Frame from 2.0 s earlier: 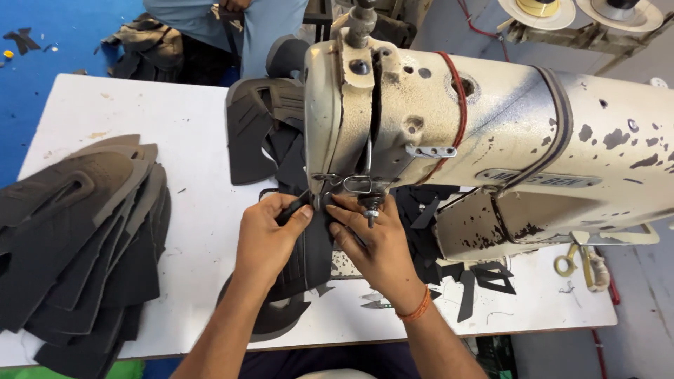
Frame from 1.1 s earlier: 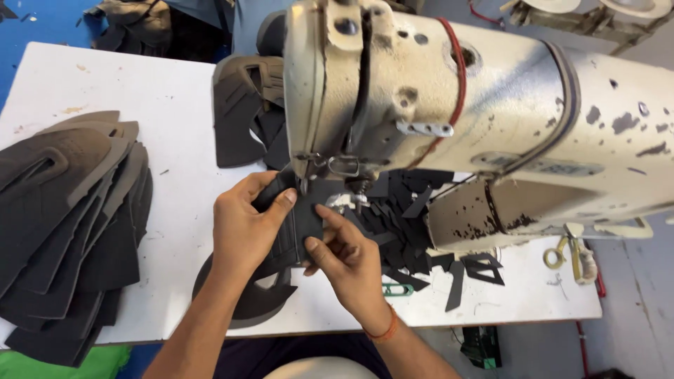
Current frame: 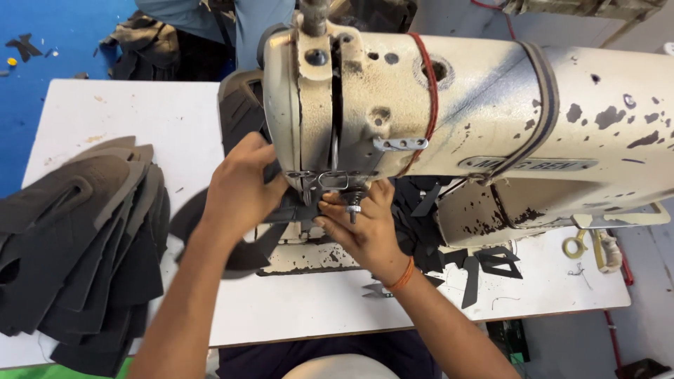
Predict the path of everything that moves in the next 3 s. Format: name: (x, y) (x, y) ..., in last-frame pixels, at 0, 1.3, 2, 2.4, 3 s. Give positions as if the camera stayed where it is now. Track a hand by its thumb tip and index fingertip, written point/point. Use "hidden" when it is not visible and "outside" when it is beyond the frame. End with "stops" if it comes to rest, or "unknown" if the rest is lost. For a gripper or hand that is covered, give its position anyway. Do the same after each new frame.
black shoe upper piece: (258, 221) (252, 154) (247, 161) (248, 149) (248, 149)
left hand: (284, 170)/(281, 145) (290, 171)/(296, 167) (288, 176)/(294, 170) (243, 206)/(234, 199) (195, 203)/(189, 194)
right hand: (318, 223)/(321, 207) (338, 222)/(317, 203) (513, 238)/(555, 236) (470, 269)/(489, 269) (341, 296)/(341, 294)

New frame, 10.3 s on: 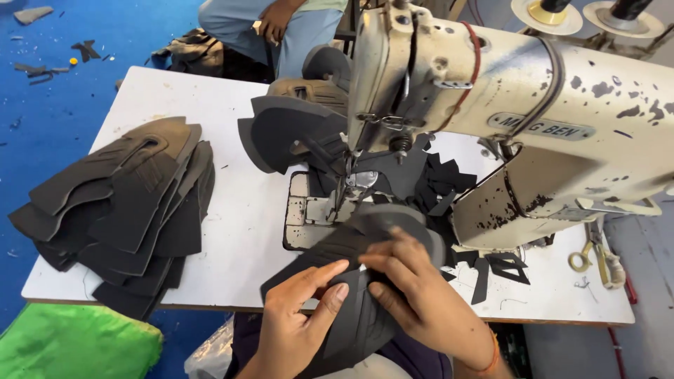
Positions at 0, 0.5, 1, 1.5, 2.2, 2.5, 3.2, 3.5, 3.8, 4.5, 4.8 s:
black shoe upper piece: (356, 279) (367, 267) (367, 262) (373, 271) (383, 269) (390, 274) (403, 283) (447, 283) (394, 214) (356, 211) (354, 211)
small black fabric strip: hidden hidden hidden hidden hidden hidden (384, 291) (422, 291) (357, 211) (338, 208) (333, 209)
left hand: (345, 288)/(343, 264) (357, 291)/(355, 264) (361, 294)/(366, 280) (366, 301)/(362, 278) (374, 295)/(377, 283) (379, 296)/(376, 286) (378, 295)/(376, 288) (420, 302)/(419, 295) (354, 216)/(353, 215) (338, 186)/(340, 185) (335, 186)/(336, 184)
right hand: (372, 290)/(366, 259) (370, 299)/(373, 272) (381, 289)/(389, 279) (380, 301)/(391, 287) (393, 297)/(402, 285) (404, 290)/(405, 273) (395, 302)/(403, 291) (432, 303)/(442, 292) (371, 235)/(374, 208) (358, 191)/(356, 173) (357, 193)/(357, 172)

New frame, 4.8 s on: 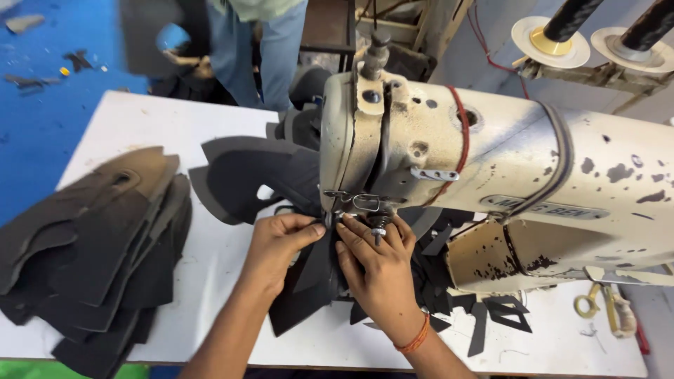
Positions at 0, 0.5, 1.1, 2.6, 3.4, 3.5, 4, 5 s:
black shoe upper piece: (339, 263) (346, 252) (348, 244) (337, 245) (331, 238) (331, 240) (331, 234) (318, 219)
small black fabric strip: (316, 261) (320, 257) (324, 248) (320, 248) (321, 240) (321, 241) (322, 234) hidden
left hand: (320, 231)/(322, 228) (326, 237)/(325, 230) (329, 227)/(328, 223) (322, 223)/(318, 224) (325, 222)/(321, 223) (326, 224)/(320, 225) (326, 229)/(323, 218) (323, 213)/(321, 196)
right hand: (340, 248)/(340, 226) (463, 278)/(468, 271) (441, 236)/(442, 218) (324, 265)/(340, 236) (331, 257)/(343, 224) (329, 256)/(344, 224) (332, 243)/(349, 212) (345, 213)/(344, 212)

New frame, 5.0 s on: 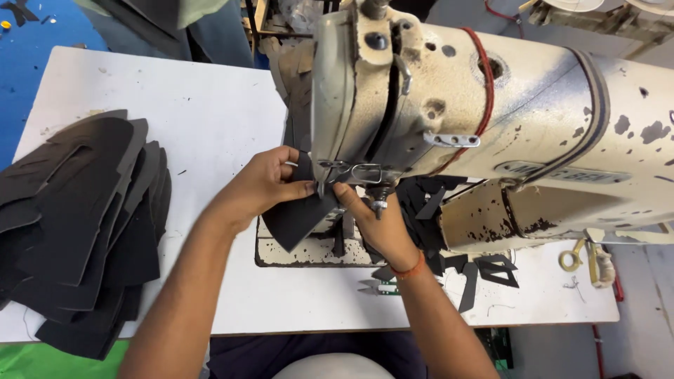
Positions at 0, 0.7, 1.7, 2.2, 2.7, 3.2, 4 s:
black shoe upper piece: (311, 195) (313, 191) (296, 250) (302, 238) (301, 247) (295, 248) (296, 234)
left hand: (315, 189)/(313, 170) (310, 185)/(298, 182) (309, 207)/(291, 201) (319, 196)/(315, 203) (316, 205)/(311, 211) (316, 206)/(306, 211) (310, 193)/(295, 174)
right hand: (339, 187)/(338, 186) (336, 227)/(339, 196) outside/(666, 252) unknown

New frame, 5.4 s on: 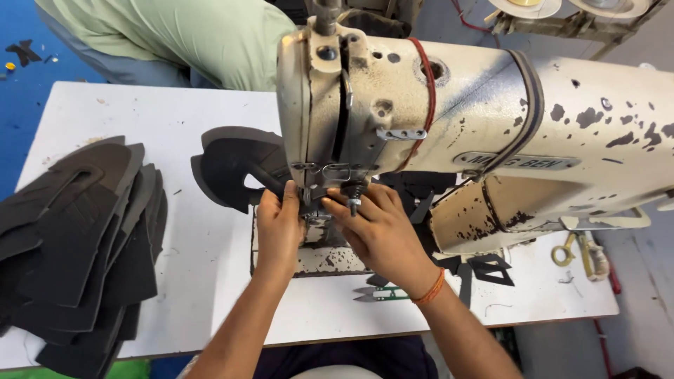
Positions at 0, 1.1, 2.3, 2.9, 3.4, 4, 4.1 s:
black shoe upper piece: (258, 174) (258, 169) (273, 168) stops
stack of black shoe uppers: (80, 251) (80, 251) (80, 251) (80, 251) (1, 282) (9, 297) (10, 299)
left hand: (290, 182)/(299, 200) (294, 186)/(307, 186) unknown
right hand: (341, 224)/(325, 196) (513, 230)/(547, 226) (388, 197)/(389, 183) (379, 203)/(382, 195) (355, 297)/(353, 287) (304, 335)/(300, 328) (297, 341)/(292, 334)

